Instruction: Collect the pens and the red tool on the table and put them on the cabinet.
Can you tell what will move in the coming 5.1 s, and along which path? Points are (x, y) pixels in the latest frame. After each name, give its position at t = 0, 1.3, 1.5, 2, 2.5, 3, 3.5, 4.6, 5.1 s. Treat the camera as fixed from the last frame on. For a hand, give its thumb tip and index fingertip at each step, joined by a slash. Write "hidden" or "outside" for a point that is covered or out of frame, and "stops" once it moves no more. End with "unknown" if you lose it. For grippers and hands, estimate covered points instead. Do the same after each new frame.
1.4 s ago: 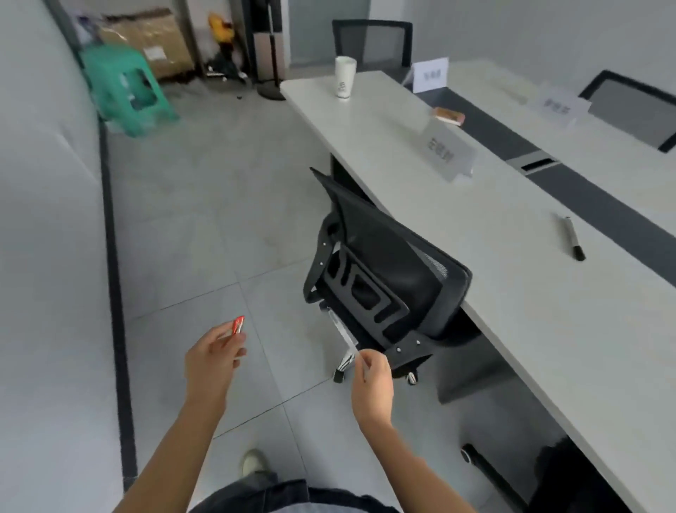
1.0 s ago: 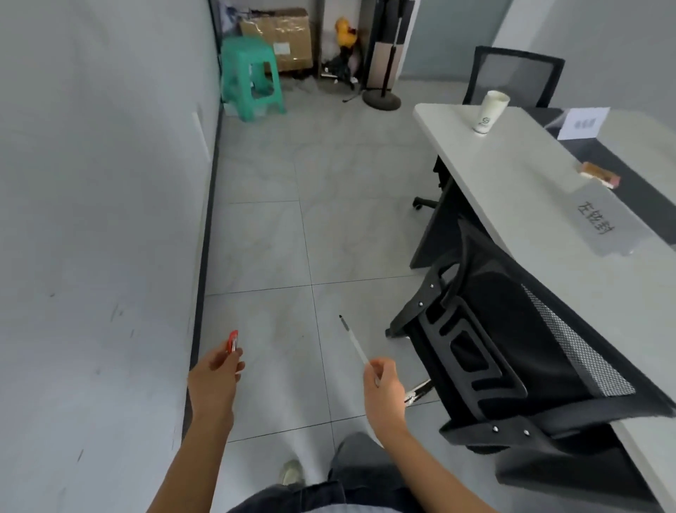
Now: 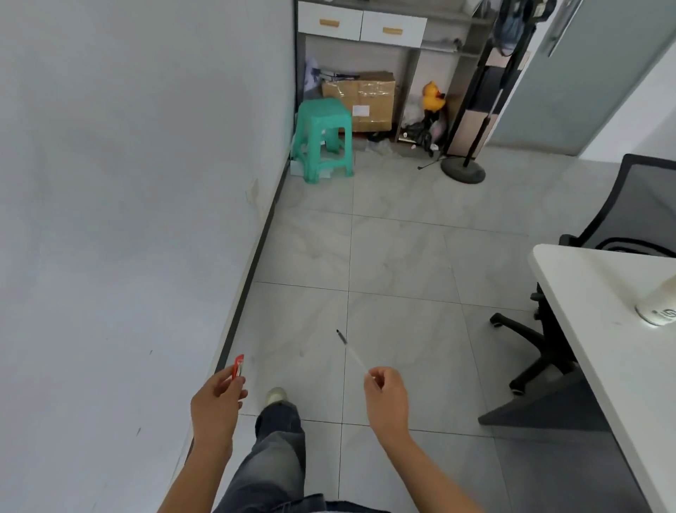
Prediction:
red-capped pen: (238, 368) (278, 118) (286, 110) (313, 70) (331, 73) (362, 61) (364, 19) outside outside
white pen with black tip: (354, 353) (331, 124) (335, 120) (352, 81) (366, 84) (393, 59) (409, 14) outside outside
left hand: (241, 374)/(240, 366) (281, 111)/(280, 112) (288, 102)/(287, 106) (314, 63)/(316, 63) (332, 66)/(333, 68) (364, 55)/(365, 54) (368, 16)/(368, 14) outside outside
right hand: (369, 373)/(368, 373) (339, 136)/(336, 135) (342, 128)/(340, 129) (356, 89)/(353, 87) (368, 87)/(368, 89) (394, 63)/(392, 63) (404, 21)/(404, 19) outside outside

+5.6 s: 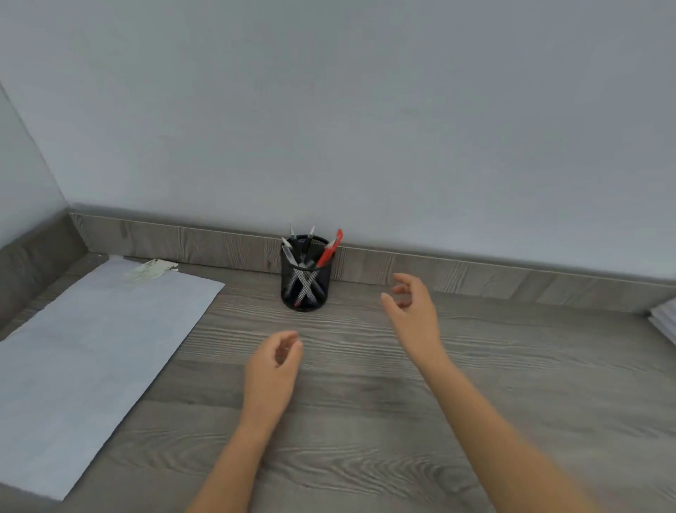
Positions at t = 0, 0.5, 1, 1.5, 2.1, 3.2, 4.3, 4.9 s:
left hand: (298, 339)/(301, 329) (460, 496)/(449, 481) unknown
right hand: (382, 290)/(391, 270) outside unknown

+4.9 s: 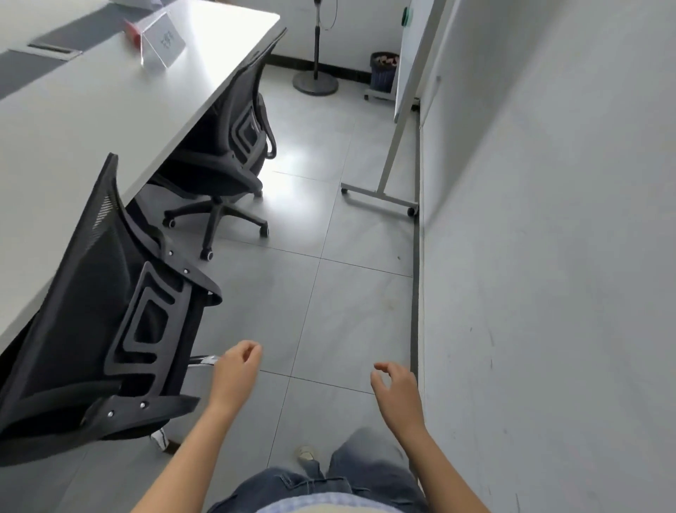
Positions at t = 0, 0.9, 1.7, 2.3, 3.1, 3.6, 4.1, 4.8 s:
white tape roll: outside outside outside outside outside outside (89, 134) (160, 176)
red hand pump with black nozzle: (132, 33) (132, 33) (132, 33) (132, 33) (115, 29) (69, 54) (93, 85) (120, 95)
left hand: (256, 348)/(263, 359) (246, 232)/(255, 226) (163, 146)/(173, 144) (82, 85)/(91, 85) (7, 77)/outside (13, 95)/(6, 93) (103, 123)/(110, 127) (165, 162)/(171, 157)
right hand: (374, 369)/(372, 362) (319, 186)/(315, 188) (195, 106)/(191, 109) (110, 41)/(106, 46) (114, 40)/(124, 32) (88, 66)/(81, 52) (116, 96)/(103, 84) (153, 105)/(131, 97)

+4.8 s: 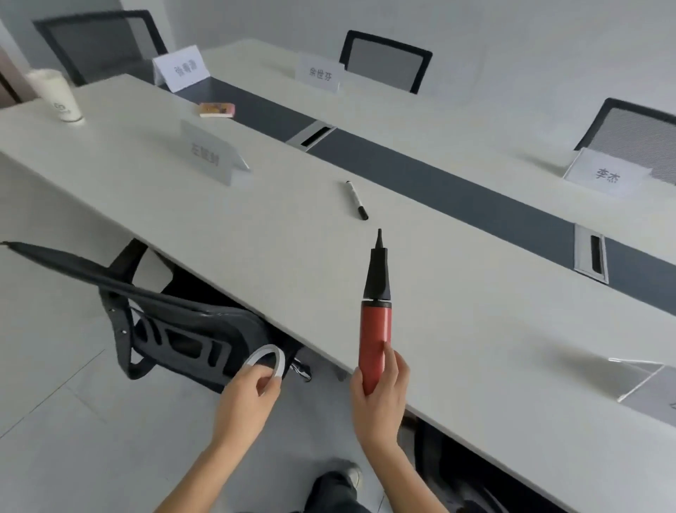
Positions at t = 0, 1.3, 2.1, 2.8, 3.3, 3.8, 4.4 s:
white tape roll: (264, 366) outside outside outside outside outside outside
red hand pump with black nozzle: (375, 323) outside outside outside outside outside outside
left hand: (275, 375)/(274, 384) outside outside outside outside outside outside
right hand: (355, 367)/(381, 337) outside outside outside outside outside outside

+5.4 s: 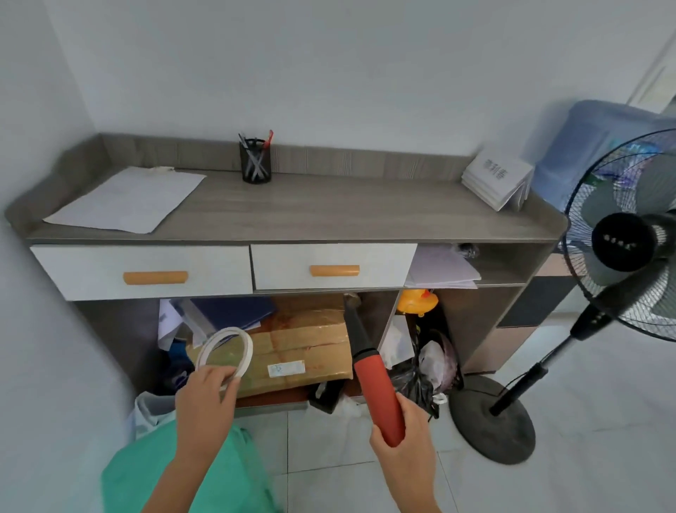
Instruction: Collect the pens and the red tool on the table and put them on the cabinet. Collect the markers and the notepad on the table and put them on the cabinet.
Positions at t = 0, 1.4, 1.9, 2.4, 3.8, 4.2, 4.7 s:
white tape roll: (225, 354) (265, 200) (264, 199) (264, 199) hidden hidden hidden
red hand pump with black nozzle: (372, 373) (295, 185) (297, 192) (297, 192) hidden hidden hidden
left hand: (232, 383)/(232, 378) (267, 212)/(261, 203) (270, 212)/(259, 200) (302, 322)/(295, 314) outside unknown
right hand: (372, 425)/(394, 389) (294, 200)/(307, 187) (310, 197)/(324, 186) (374, 344)/(384, 329) unknown

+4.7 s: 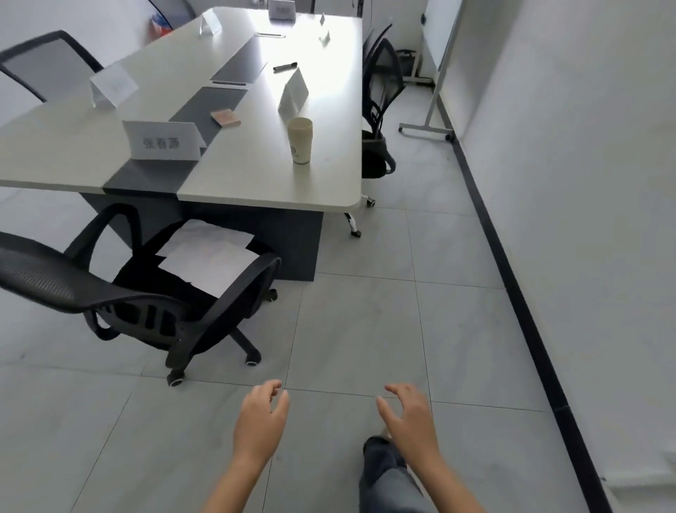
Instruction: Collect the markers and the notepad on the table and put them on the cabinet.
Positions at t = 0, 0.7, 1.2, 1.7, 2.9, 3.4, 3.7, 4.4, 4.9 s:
white marker with black cap: (285, 67) (285, 67) (285, 67) (285, 67) (285, 67) (285, 67) (285, 67) (284, 74) (288, 52)
left hand: (281, 388)/(282, 378) (381, 236)/(377, 234) (380, 168)/(378, 168) (368, 143)/(365, 144) (317, 110)/(313, 122) (308, 110)/(301, 124) (294, 113)/(287, 124) (293, 110)/(288, 123) (295, 107)/(289, 119)
right hand: (375, 394)/(380, 385) (441, 242)/(443, 240) (416, 179)/(418, 186) (413, 134)/(411, 135) (338, 87)/(335, 88) (308, 60)/(306, 61) (293, 59)/(290, 55) (293, 73)/(289, 73) (296, 53)/(290, 47)

